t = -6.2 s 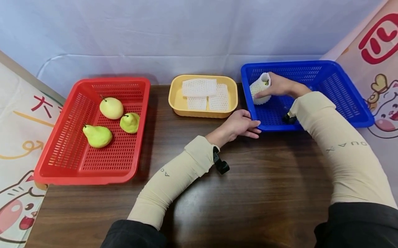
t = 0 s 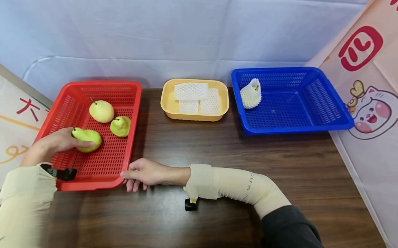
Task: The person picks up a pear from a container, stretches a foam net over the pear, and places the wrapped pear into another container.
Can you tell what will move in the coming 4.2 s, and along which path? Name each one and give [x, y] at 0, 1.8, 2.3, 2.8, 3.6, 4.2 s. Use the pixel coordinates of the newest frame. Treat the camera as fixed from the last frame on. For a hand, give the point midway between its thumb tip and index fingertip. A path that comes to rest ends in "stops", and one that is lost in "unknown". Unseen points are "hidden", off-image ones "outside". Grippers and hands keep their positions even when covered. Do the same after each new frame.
green pear: [88, 140] [84, 134] [85, 129] [99, 124] [147, 134] [167, 135]
left hand: [94, 139] [93, 129] [92, 127] [103, 123] [150, 132] [168, 137]
right hand: [128, 179] [128, 179] [138, 167] [153, 145] [158, 132] [177, 133]

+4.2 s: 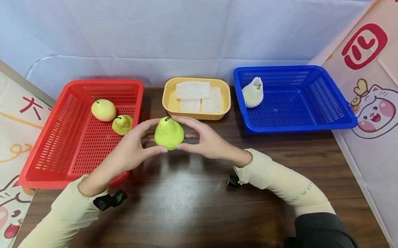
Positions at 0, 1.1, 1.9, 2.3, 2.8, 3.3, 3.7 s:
green pear: [169, 134] [197, 145] [202, 146] stops
left hand: [170, 135] [199, 144] [205, 145] [205, 143] [199, 138] [179, 120] unknown
right hand: [179, 132] [205, 144] [209, 145] [211, 144] [214, 140] [222, 114] unknown

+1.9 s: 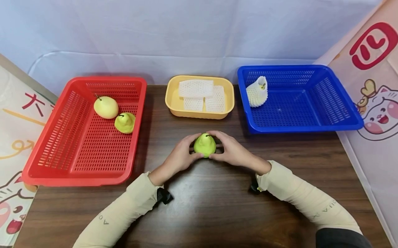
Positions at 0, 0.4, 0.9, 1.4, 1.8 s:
left hand: [207, 144] [208, 143] [202, 137] [182, 118] unknown
right hand: [212, 144] [214, 143] [217, 139] [226, 113] unknown

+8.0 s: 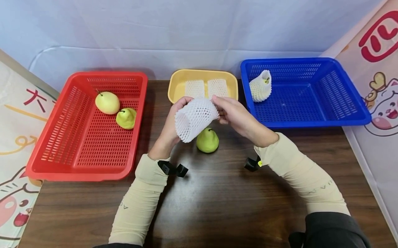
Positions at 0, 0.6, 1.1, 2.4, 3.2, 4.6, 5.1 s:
white foam net sleeve: [196, 119] [206, 113] [208, 123] [208, 134] [207, 136] [208, 141] [208, 141]
left hand: [200, 105] [195, 100] [200, 113] [200, 129] [202, 131] [208, 142] [209, 142]
right hand: [215, 103] [217, 106] [220, 118] [224, 134] [213, 138] [215, 140] [216, 141]

